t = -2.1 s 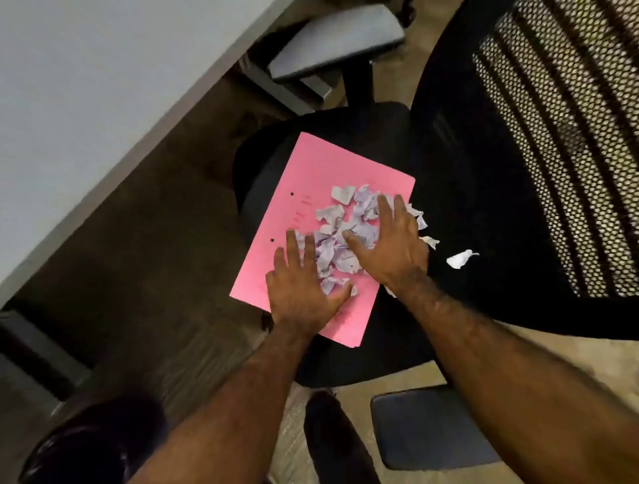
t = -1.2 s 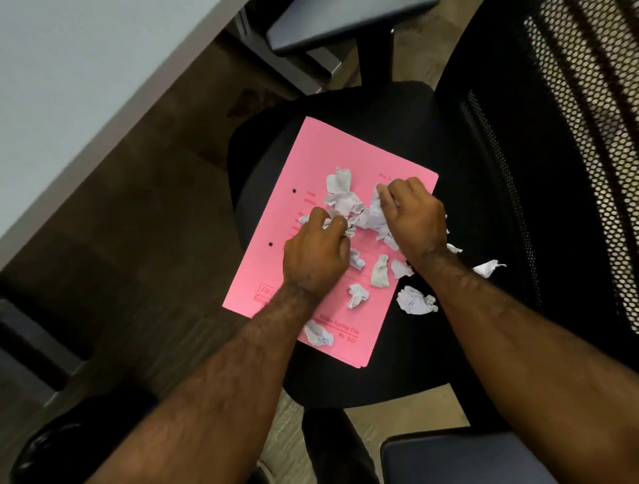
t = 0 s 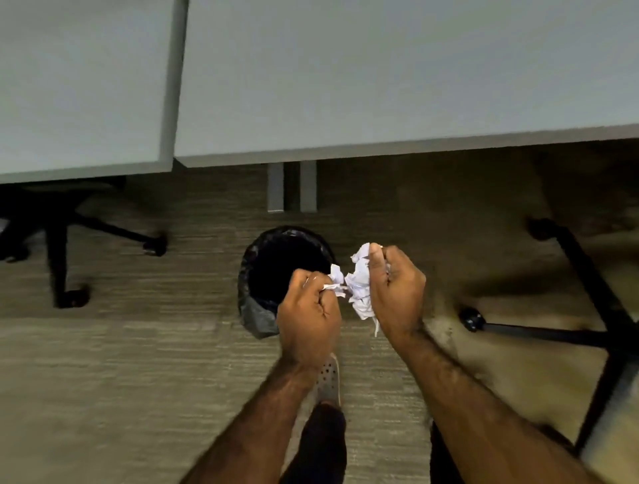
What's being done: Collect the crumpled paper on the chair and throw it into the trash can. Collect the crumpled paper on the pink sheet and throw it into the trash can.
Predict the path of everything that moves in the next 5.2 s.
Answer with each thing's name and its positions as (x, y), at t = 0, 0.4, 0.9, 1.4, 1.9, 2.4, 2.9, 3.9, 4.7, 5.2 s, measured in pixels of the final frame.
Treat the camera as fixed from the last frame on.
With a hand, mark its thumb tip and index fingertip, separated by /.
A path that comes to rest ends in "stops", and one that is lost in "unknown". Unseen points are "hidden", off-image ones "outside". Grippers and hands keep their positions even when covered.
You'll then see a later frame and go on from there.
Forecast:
bunch of crumpled paper scraps: (363, 281) (310, 275) (304, 278) stops
bunch of crumpled paper scraps: (334, 281) (272, 282) hidden hidden hidden hidden hidden hidden hidden hidden
bunch of crumpled paper scraps: outside outside outside outside outside outside outside outside (511, 277) (312, 271)
bunch of crumpled paper scraps: hidden hidden hidden outside outside outside outside outside outside (435, 279)
left hand: (319, 286)/(331, 287) (267, 282)/(262, 281) (281, 291)/(273, 273) (404, 305)/(401, 298) outside outside outside outside (539, 255)/(521, 278) (311, 254)/(312, 274)
right hand: (377, 248)/(380, 271) (299, 255)/(305, 257) (296, 278)/(302, 265) (436, 288)/(435, 265) outside outside outside outside outside (443, 274)/(439, 285)

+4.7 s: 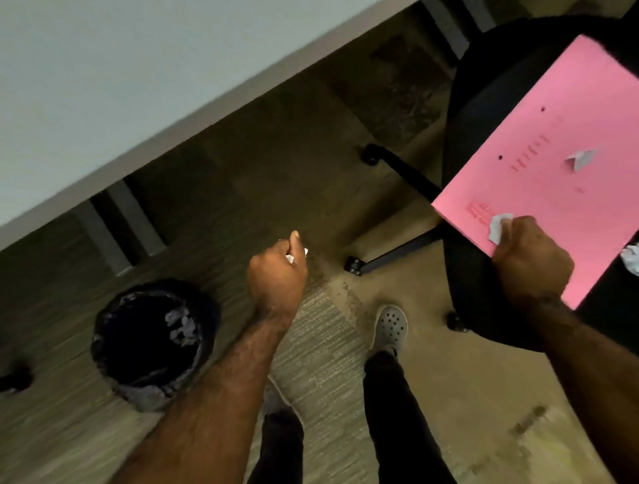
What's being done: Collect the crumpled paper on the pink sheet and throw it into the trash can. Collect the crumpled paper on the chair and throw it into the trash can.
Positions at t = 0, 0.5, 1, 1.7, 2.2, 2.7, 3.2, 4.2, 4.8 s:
bunch of crumpled paper scraps: (297, 255) (134, 346) (123, 335) hidden hidden hidden hidden hidden hidden
bunch of crumpled paper scraps: (500, 229) (223, 304) (124, 341) hidden hidden hidden hidden hidden hidden
bunch of crumpled paper scraps: outside outside outside outside outside outside outside outside (223, 268)
left hand: (294, 232)/(298, 256) (112, 336)/(129, 353) (97, 349)/(99, 343) (126, 357)/(150, 345) (329, 240)/(344, 232) (591, 205)/(587, 142) outside (558, 138)/(586, 161) (153, 322)/(173, 324)
right hand: (501, 225)/(507, 244) (225, 296)/(232, 305) (118, 344)/(138, 328) (126, 347)/(150, 330) (400, 222)/(421, 187) outside outside outside (192, 254)/(217, 278)

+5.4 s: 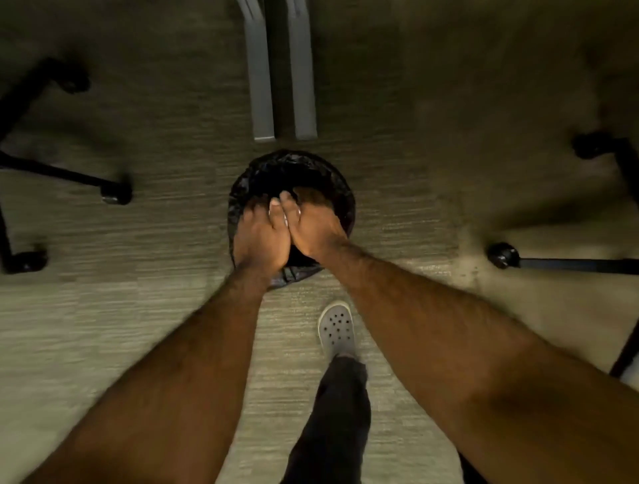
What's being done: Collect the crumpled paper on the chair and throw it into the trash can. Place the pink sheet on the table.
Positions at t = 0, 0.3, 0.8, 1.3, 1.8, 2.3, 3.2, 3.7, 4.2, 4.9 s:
left hand: (271, 199)/(265, 209) (278, 218)/(266, 200) (479, 205)/(468, 201) outside outside unknown
right hand: (282, 201)/(289, 199) (293, 206)/(304, 193) (506, 180)/(490, 173) outside outside unknown

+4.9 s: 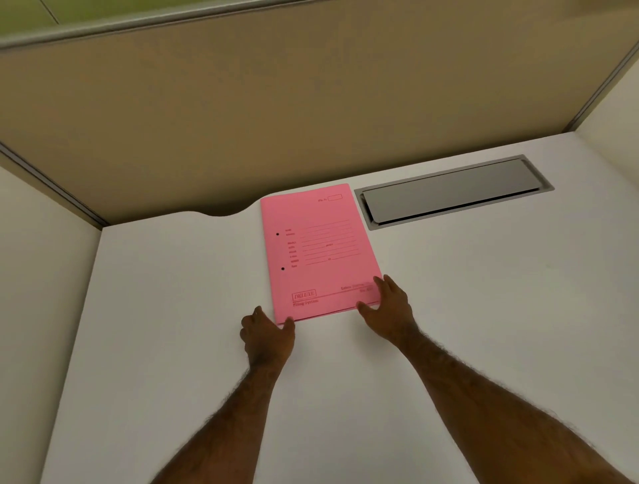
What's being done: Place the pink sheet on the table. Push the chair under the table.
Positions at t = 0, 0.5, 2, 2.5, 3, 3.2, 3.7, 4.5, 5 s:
left hand: (291, 318)/(257, 310) (292, 443)/(267, 412) unknown
right hand: (356, 303)/(374, 280) (368, 433)/(389, 394) unknown

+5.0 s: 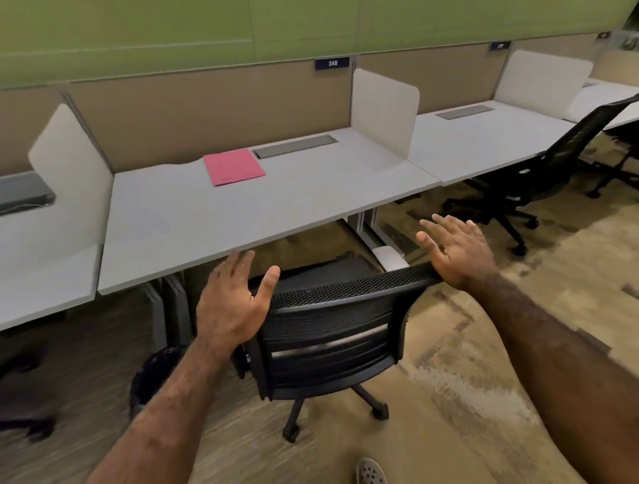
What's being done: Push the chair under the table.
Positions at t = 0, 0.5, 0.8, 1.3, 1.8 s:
black mesh office chair: (327, 337) (310, 283) (305, 251) (297, 223) (285, 215)
left hand: (275, 270)/(251, 249) (249, 229)/(225, 210) (237, 207)/(213, 192) (223, 191)/(204, 179) (211, 188)/(199, 180)
right hand: (422, 235)/(425, 221) (370, 201)/(378, 188) (345, 179)/(350, 170) (325, 157)/(328, 152) (314, 152)/(319, 151)

